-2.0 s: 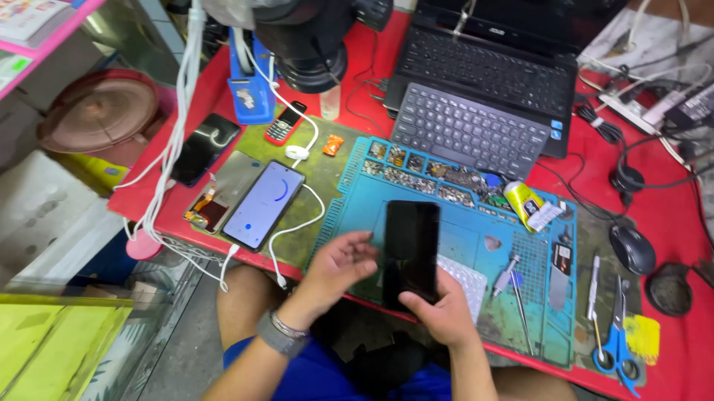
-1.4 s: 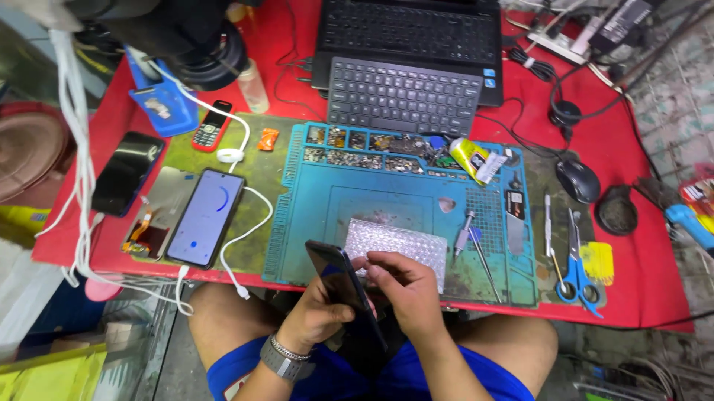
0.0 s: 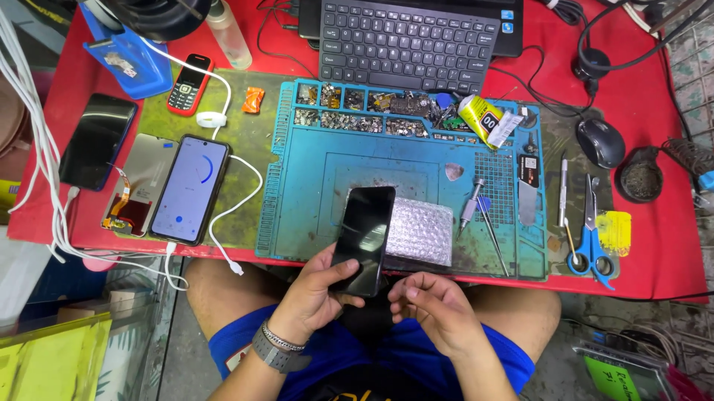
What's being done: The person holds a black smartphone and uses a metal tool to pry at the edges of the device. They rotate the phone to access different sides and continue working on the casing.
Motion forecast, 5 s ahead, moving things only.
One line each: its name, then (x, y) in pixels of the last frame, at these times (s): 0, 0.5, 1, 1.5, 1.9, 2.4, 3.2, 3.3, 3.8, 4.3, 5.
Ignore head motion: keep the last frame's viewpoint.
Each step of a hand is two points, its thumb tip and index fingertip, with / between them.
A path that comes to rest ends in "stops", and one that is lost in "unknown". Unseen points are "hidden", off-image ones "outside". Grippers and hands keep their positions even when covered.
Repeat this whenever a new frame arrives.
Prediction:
black smartphone with dark blue back: (364, 242) (367, 245) (368, 253) (369, 253) (370, 252) (369, 250) (369, 251) (369, 251) (370, 251) (370, 271) (365, 278)
left hand: (358, 263)/(365, 245) (366, 268)/(369, 248) (368, 290)/(364, 276) (368, 293)/(364, 289) (370, 302)/(368, 288) (378, 291)/(373, 286) (385, 295)/(379, 290) (382, 298)/(380, 298) (384, 295)/(379, 292) (382, 320)/(386, 305) (381, 325)/(381, 315)
right hand: (408, 291)/(406, 294) (393, 287)/(393, 292) (392, 292)/(392, 296) (386, 297)/(389, 302) (387, 296)/(391, 301) (387, 296)/(391, 301) (385, 296)/(390, 301) (384, 298)/(388, 304) (385, 300)/(391, 303) (394, 325)/(402, 329) (390, 338)/(395, 340)

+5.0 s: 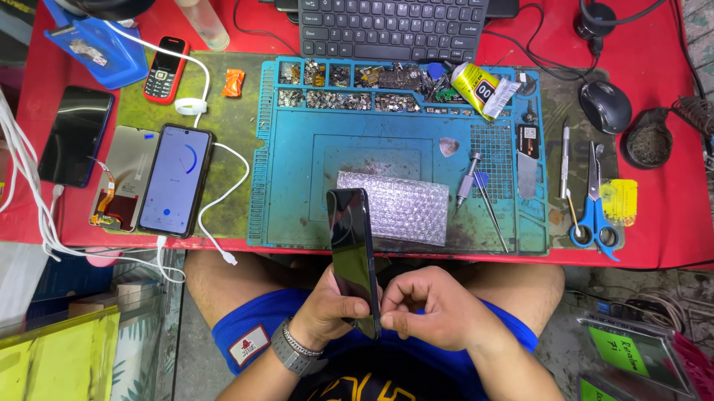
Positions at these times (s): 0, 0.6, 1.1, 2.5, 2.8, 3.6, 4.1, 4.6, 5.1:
black smartphone with dark blue back: (354, 262) (292, 352) (319, 364) (335, 377) (338, 378) (336, 376) (335, 375) (332, 375) (329, 375)
left hand: (370, 308)/(372, 298) (311, 318)/(345, 326) (348, 351)/(354, 361) (357, 367)/(366, 365) (362, 366)/(368, 367) (356, 368)/(368, 365) (351, 368)/(368, 367) (351, 371)/(366, 365) (351, 368)/(364, 362)
right hand: (382, 321)/(388, 323) (387, 315)/(391, 313) (390, 329)/(393, 327) (381, 319)/(374, 319) (384, 320)/(377, 323) (379, 310)/(380, 317) (381, 312)/(376, 319) (381, 311)/(374, 320) (380, 310)/(367, 314)

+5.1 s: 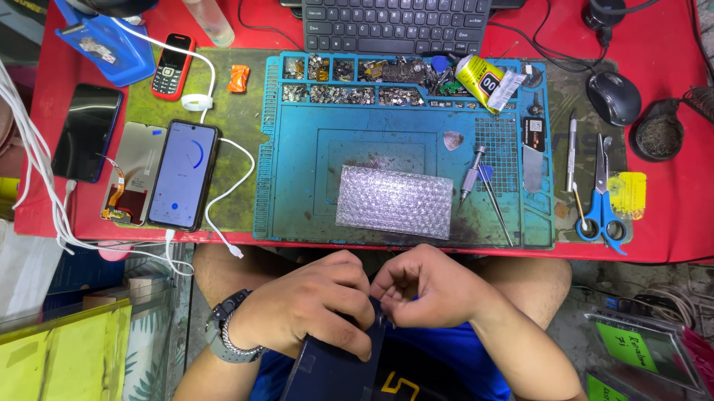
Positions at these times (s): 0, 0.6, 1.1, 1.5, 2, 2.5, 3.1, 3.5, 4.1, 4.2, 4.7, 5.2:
black smartphone with dark blue back: (334, 368) (312, 364) (286, 359) (287, 353) (288, 345) (282, 346) (272, 346) (286, 355) (255, 345) (256, 346) (273, 347) (273, 339)
left hand: (354, 361)/(369, 355) (324, 350)/(356, 355) (318, 333)/(347, 345) (336, 328)/(352, 342) (337, 324)/(352, 335) (339, 327)/(347, 339) (302, 323)/(338, 340) (319, 345)/(343, 355) (285, 319)/(314, 346) (285, 320)/(314, 347) (296, 332)/(329, 344) (291, 321)/(329, 333)
right hand: (384, 305)/(372, 309) (390, 304)/(375, 307) (400, 294)/(416, 306) (383, 322)/(370, 318) (375, 339)/(376, 326) (373, 338)/(368, 325) (369, 337)/(365, 325) (373, 307)/(371, 304) (378, 322)/(411, 318) (382, 321)/(420, 322) (368, 340)/(356, 334) (367, 324)/(369, 329)

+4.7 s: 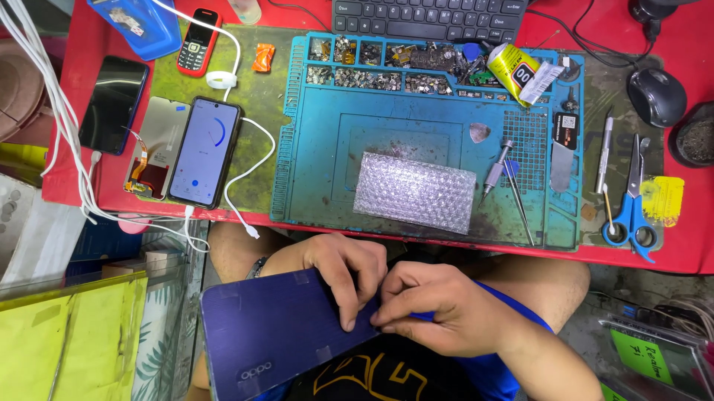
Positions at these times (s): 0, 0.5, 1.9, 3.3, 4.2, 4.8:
black smartphone with dark blue back: (290, 329) (290, 321) (333, 216) (317, 194) (324, 188) (315, 235)
left hand: (316, 316)/(346, 330) (311, 304)/(346, 319) (372, 271)/(374, 257) (358, 251)/(355, 214) (372, 228)/(361, 197) (388, 261)/(382, 252)
right hand: (383, 329)/(372, 323) (384, 313)/(384, 318) (406, 283)/(402, 284) (420, 250)/(420, 248) (404, 252)/(428, 270) (402, 265)/(412, 232)

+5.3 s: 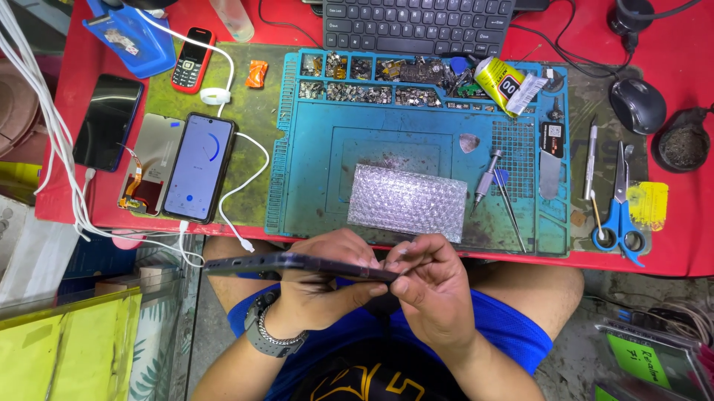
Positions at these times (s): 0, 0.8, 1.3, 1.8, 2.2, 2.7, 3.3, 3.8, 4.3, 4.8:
black smartphone with dark blue back: (303, 268) (298, 366) (327, 386) (282, 366) (267, 292) (277, 256) (302, 215) (349, 230) (391, 173) (384, 166)
left hand: (381, 289)/(362, 268) (329, 340)/(356, 355) (330, 398)/outside (281, 328)/(345, 353) (333, 321)/(315, 291) (334, 284)/(319, 261) (332, 240)/(328, 215) (349, 245)/(366, 240) (160, 145)/(172, 148) (65, 20)/(82, 14)
right hand: (397, 285)/(412, 254) (390, 340)/(402, 285) (388, 382)/(365, 325) (397, 292)/(356, 279) (387, 293)/(394, 294) (391, 284)/(384, 287) (375, 278)/(405, 292) (379, 275)/(367, 248) (393, 209)/(395, 180) (386, 195)/(386, 158)

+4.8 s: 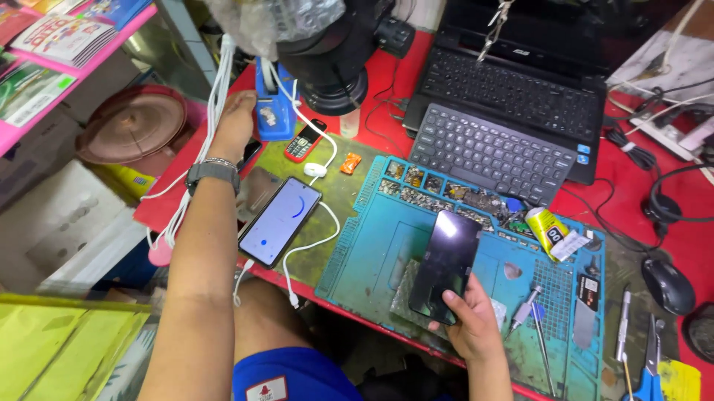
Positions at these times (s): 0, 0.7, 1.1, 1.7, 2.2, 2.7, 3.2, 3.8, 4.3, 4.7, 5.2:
black smartphone with dark blue back: (445, 267) (442, 268) (443, 268) (442, 268) (441, 270) (441, 272) (442, 271) (423, 327) (420, 372) (433, 385) (437, 375)
left hand: (250, 96)/(259, 94) (253, 92)/(256, 93) (261, 105)/(262, 105) (262, 108)/(264, 107) (264, 96)/(259, 110) (267, 97)/(260, 108) (279, 145)/(283, 151) (399, 316)/(386, 266) (432, 379)/(435, 305) outside/(459, 320) (443, 383)/(442, 303)
right hand: (444, 293)/(447, 261) (442, 294)/(446, 264) (442, 293)/(445, 263) (441, 293)/(445, 264) (442, 296)/(444, 266) (442, 297)/(446, 265) (442, 298)/(441, 268) (460, 357)/(466, 308) (455, 346)/(470, 317) (450, 331)/(444, 318) (480, 326)/(477, 329)

